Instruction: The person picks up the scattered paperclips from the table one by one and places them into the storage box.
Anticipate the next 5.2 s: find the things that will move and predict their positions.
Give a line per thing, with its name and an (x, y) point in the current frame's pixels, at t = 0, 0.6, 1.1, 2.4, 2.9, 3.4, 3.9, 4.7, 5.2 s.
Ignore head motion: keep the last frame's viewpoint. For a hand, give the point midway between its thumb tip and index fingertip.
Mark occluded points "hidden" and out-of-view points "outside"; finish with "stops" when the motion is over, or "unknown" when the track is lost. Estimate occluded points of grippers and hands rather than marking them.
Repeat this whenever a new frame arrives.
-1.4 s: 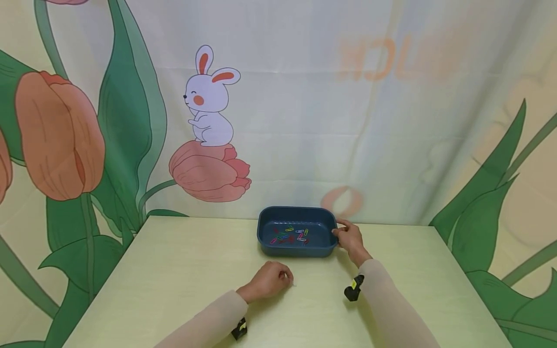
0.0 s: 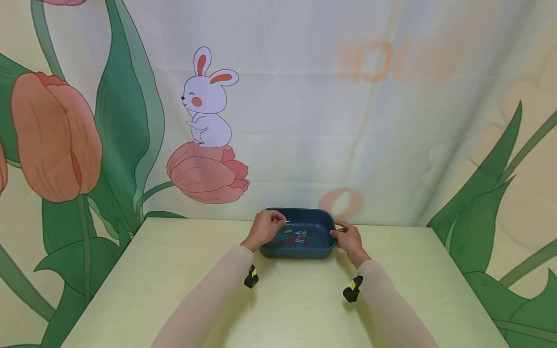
white paperclip: (288, 222) (288, 220) (287, 242) stops
white paperclip: (277, 272) (277, 272) (277, 272) (277, 272) (277, 272) (276, 271) (279, 275) (285, 248) (289, 230)
left hand: (279, 216) (279, 214) (280, 214) (278, 243) (272, 258) (271, 261) (270, 263) (275, 240) (279, 224)

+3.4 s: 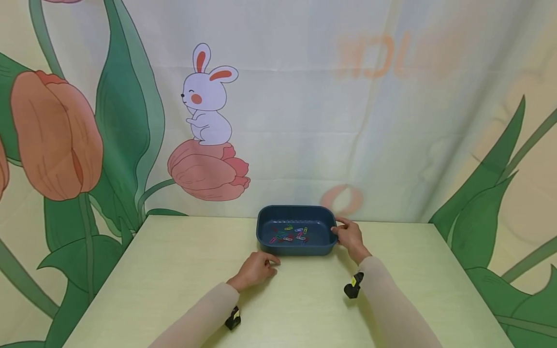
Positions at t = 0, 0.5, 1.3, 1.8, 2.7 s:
white paperclip: (278, 268) (280, 272) (286, 244) (290, 227) (293, 218)
left hand: (272, 257) (271, 260) (276, 237) (280, 221) (283, 213)

